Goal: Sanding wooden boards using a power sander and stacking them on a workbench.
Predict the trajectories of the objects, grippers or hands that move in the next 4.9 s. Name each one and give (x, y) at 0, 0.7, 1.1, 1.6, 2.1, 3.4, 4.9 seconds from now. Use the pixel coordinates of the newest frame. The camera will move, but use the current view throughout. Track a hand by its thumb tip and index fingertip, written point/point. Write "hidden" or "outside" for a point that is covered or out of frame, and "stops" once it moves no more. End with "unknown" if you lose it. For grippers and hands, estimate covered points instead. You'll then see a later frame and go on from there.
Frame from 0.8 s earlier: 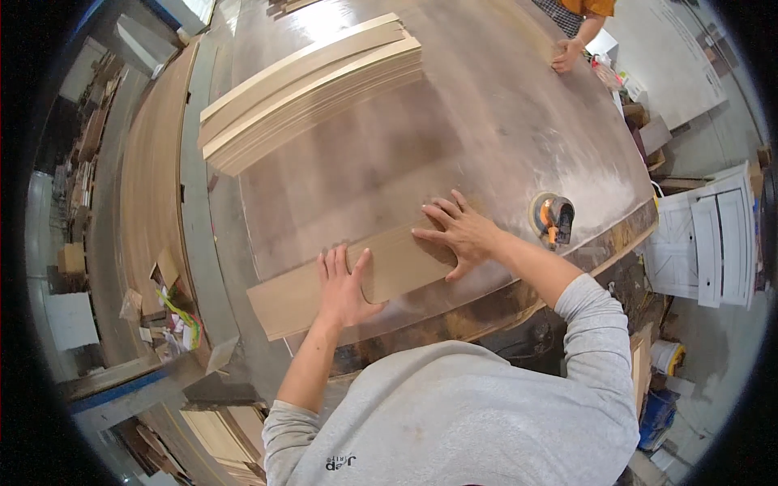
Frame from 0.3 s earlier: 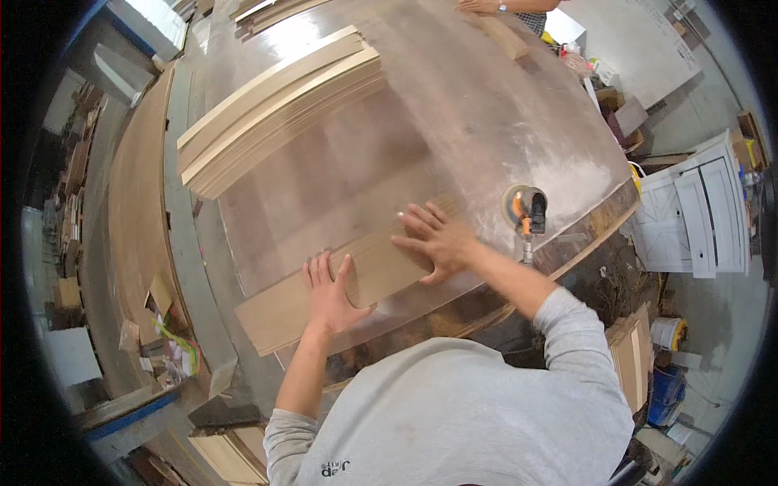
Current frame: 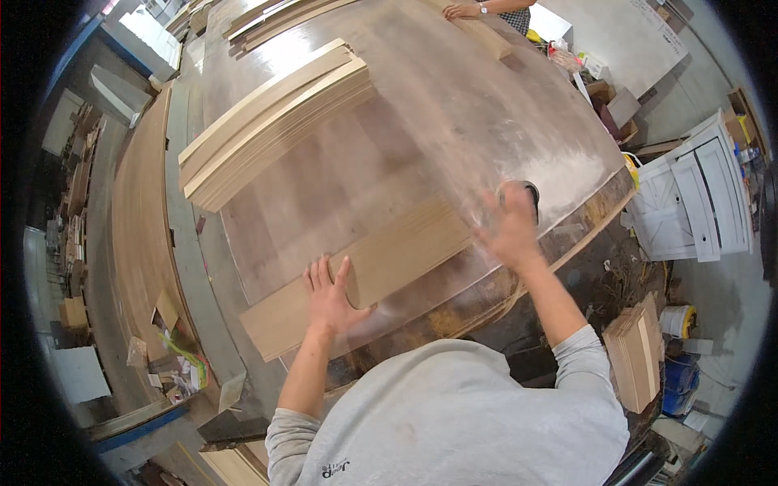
orange and black orbital power sander: (521, 200) (497, 220) (401, 264) (416, 254) (447, 227) (443, 252) (391, 230)
right hand: (476, 223)/(487, 184) (498, 205)/(514, 194) (400, 259)/(416, 239) (415, 251)/(431, 235) (439, 216)/(453, 199) (438, 248)/(452, 226) (388, 225)/(401, 199)

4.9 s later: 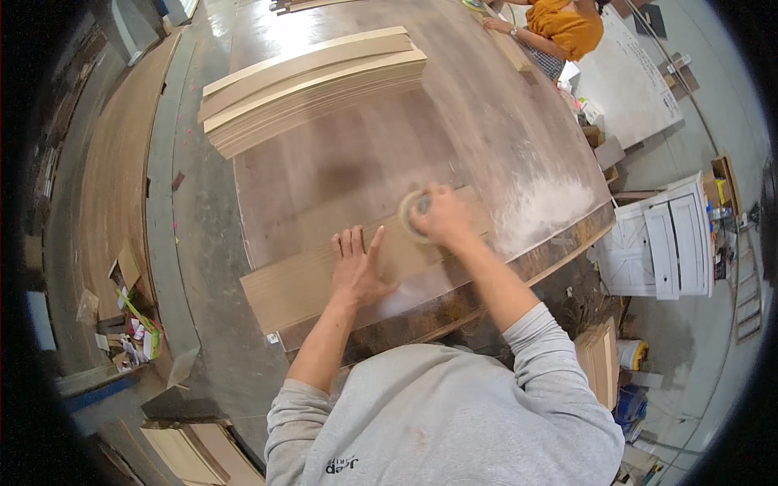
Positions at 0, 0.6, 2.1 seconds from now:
orange and black orbital power sander: (421, 213) (408, 222) (491, 217)
right hand: (415, 209)/(429, 188) (402, 220)/(414, 202) (489, 212)/(500, 198)

